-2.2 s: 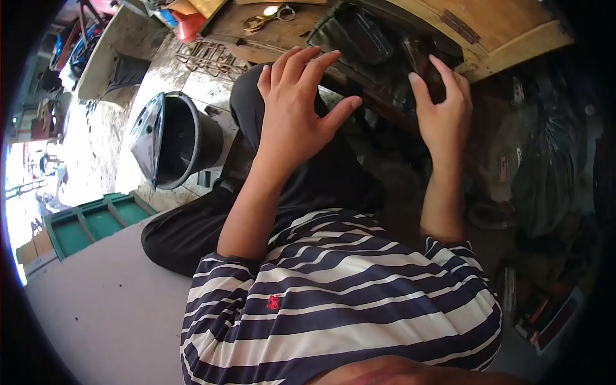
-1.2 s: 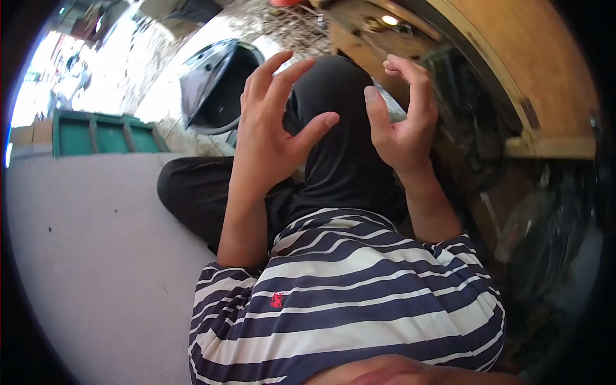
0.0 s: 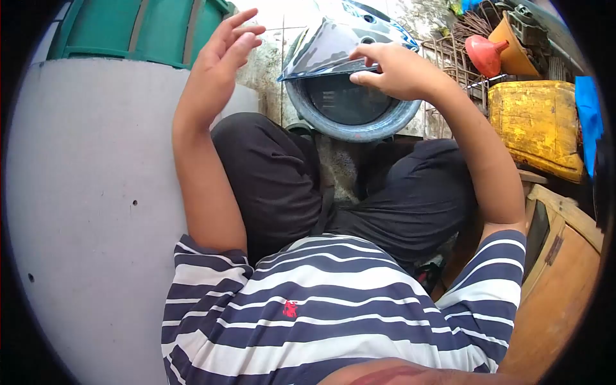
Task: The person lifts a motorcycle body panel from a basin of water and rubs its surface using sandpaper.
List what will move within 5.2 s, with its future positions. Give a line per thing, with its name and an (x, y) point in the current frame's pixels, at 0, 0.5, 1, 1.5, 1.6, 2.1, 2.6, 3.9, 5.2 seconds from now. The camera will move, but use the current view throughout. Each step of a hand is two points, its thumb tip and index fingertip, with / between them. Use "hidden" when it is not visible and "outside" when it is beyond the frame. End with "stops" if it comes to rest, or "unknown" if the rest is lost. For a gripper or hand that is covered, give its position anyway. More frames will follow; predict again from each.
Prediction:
grey and blue motorcycle body panel: (339, 40) (339, 40) (349, 39) (352, 19) (350, 17) (348, 16) (337, 24) (370, 36) (370, 40)
small reddish-brown piece of sandpaper: hidden hidden hidden hidden hidden hidden hidden (457, 22) (438, 26)
left hand: (250, 34)/(256, 12) (279, 49)/(276, 43) (332, 26)/(315, 33) (314, 4)/(308, 6) outside/(308, 7) outside (313, 1)/(300, 7) (347, 52)/(344, 29) (366, 81)/(370, 56)
right hand: (354, 78)/(352, 55) (383, 50)/(382, 33) (396, 48)/(407, 36) (428, 21)/(422, 32) (441, 16)/(430, 26) (400, 52)/(402, 51) (392, 95)/(391, 91) (455, 32)/(464, 17) (447, 41)/(439, 16)

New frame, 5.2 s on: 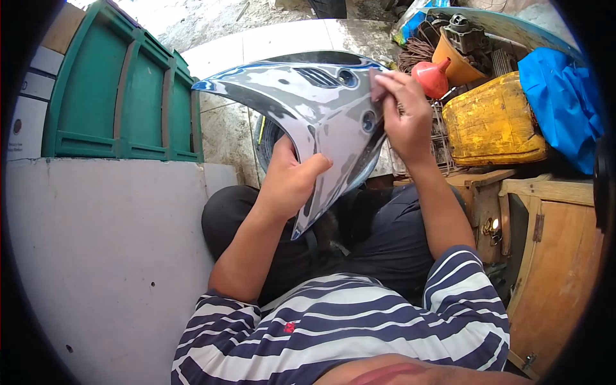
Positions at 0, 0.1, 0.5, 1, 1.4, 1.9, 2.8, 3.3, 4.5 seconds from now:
grey and blue motorcycle body panel: (322, 116) (325, 115) (322, 109) (311, 102) (311, 101) (312, 98) (323, 107) (324, 107) (321, 103)
small reddish-brown piece of sandpaper: (377, 85) (364, 90) (362, 92) (349, 95) (358, 91) (372, 77) (367, 81) (403, 64) (369, 94)
left hand: (325, 157)/(325, 130) (329, 161)/(329, 132) (326, 158)/(326, 129) (320, 154)/(317, 123) (316, 155)/(311, 122) (317, 153)/(311, 115) (325, 161)/(322, 123) (323, 161)/(324, 126) (343, 169)/(334, 134)
right hand: (388, 94)/(377, 76) (379, 107)/(365, 89) (374, 109)/(363, 94) (362, 118)/(347, 106) (374, 109)/(364, 94) (367, 113)/(367, 93) (375, 119)/(374, 110) (408, 89)/(407, 82) (385, 134)/(382, 132)

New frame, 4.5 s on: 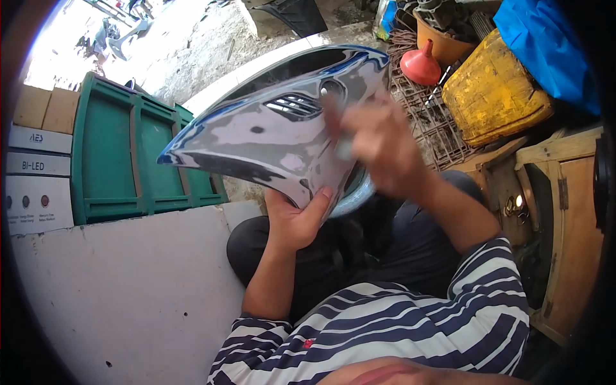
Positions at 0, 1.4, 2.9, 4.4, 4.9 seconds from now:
grey and blue motorcycle body panel: (294, 135) (310, 140) (298, 134) (307, 136) (308, 132)
small reddish-brown piece of sandpaper: (332, 114) (379, 61) (359, 80) (361, 91) (369, 87)
left hand: (329, 191)/(313, 160) (318, 195)/(297, 150) (320, 187)/(297, 149) (325, 188)/(305, 152) (329, 190)/(313, 157)
right hand: (361, 147)/(353, 147) (388, 92)/(385, 85) (381, 105)/(368, 95) (372, 108)/(361, 90) (377, 104)/(370, 83)

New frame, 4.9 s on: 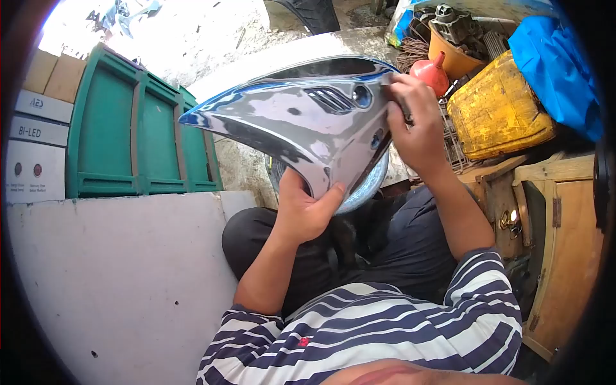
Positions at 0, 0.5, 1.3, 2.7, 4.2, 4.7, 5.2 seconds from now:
grey and blue motorcycle body panel: (324, 125) (320, 124) (308, 121) (316, 124) (309, 123) (316, 126) (316, 127)
small reddish-brown piece of sandpaper: (388, 90) (362, 94) (411, 85) (357, 121) (357, 117) (397, 82) (346, 134)
left hand: (339, 185)/(326, 151) (337, 180)/(320, 142) (318, 173)/(292, 131) (339, 185)/(325, 150) (330, 184)/(309, 143) (329, 185)/(306, 141) (339, 185)/(325, 148)
right hand: (393, 106)/(390, 85) (373, 112)/(364, 96) (429, 75)/(411, 62) (377, 130)/(358, 120) (373, 133)/(359, 114) (402, 96)/(394, 70) (365, 156)/(345, 141)

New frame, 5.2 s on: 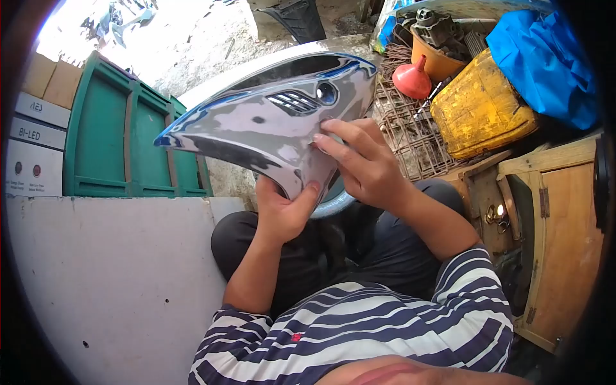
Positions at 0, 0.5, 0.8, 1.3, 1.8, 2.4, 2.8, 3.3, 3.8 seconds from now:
grey and blue motorcycle body panel: (294, 130) (295, 130) (286, 91) (282, 105) (286, 107) (284, 108) (292, 107) (283, 109) (289, 111)
small reddish-brown piece of sandpaper: (321, 135) (343, 97) (310, 81) (336, 70) (306, 107) (349, 69) (353, 69) (306, 113) (332, 82)
left hand: (316, 184)/(303, 149) (307, 181)/(287, 143) (302, 144)/(283, 105) (293, 154)/(275, 117) (298, 153)/(279, 116) (292, 154)/(274, 117) (299, 156)/(279, 120) (300, 158)/(284, 123) (298, 154)/(280, 117)
right hand: (339, 155)/(319, 141) (357, 110)/(343, 94) (331, 100)/(315, 81) (344, 91)/(333, 66) (324, 126)/(304, 112) (353, 87)/(344, 68) (351, 94)/(343, 70) (321, 140)/(302, 119) (345, 100)/(334, 80)

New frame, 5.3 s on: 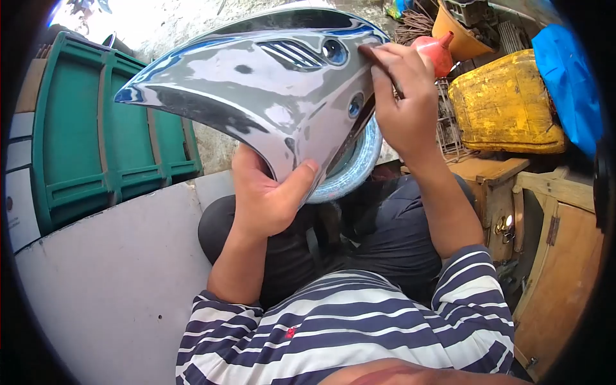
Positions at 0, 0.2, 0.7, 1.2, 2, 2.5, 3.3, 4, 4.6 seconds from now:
grey and blue motorcycle body panel: (287, 98) (287, 96) (292, 97) (289, 99) (300, 104) (290, 101) (290, 105) (292, 102) (288, 99)
small reddish-brown piece of sandpaper: (369, 52) (322, 91) (378, 44) (345, 66) (394, 40) (361, 59) (402, 40) (402, 36) (349, 72)
left hand: (306, 165)/(289, 120) (309, 162)/(290, 117) (307, 171)/(289, 121) (310, 169)/(294, 122) (314, 175)/(303, 137) (312, 171)/(295, 134) (312, 176)/(298, 143) (312, 177)/(291, 130) (309, 174)/(287, 123)
right hand: (374, 74)/(365, 47) (346, 109)/(325, 91) (391, 69)/(375, 45) (368, 89)/(348, 68) (405, 55)/(394, 35) (386, 77)/(370, 52) (406, 58)/(395, 38) (405, 53)/(396, 26) (374, 88)/(347, 65)

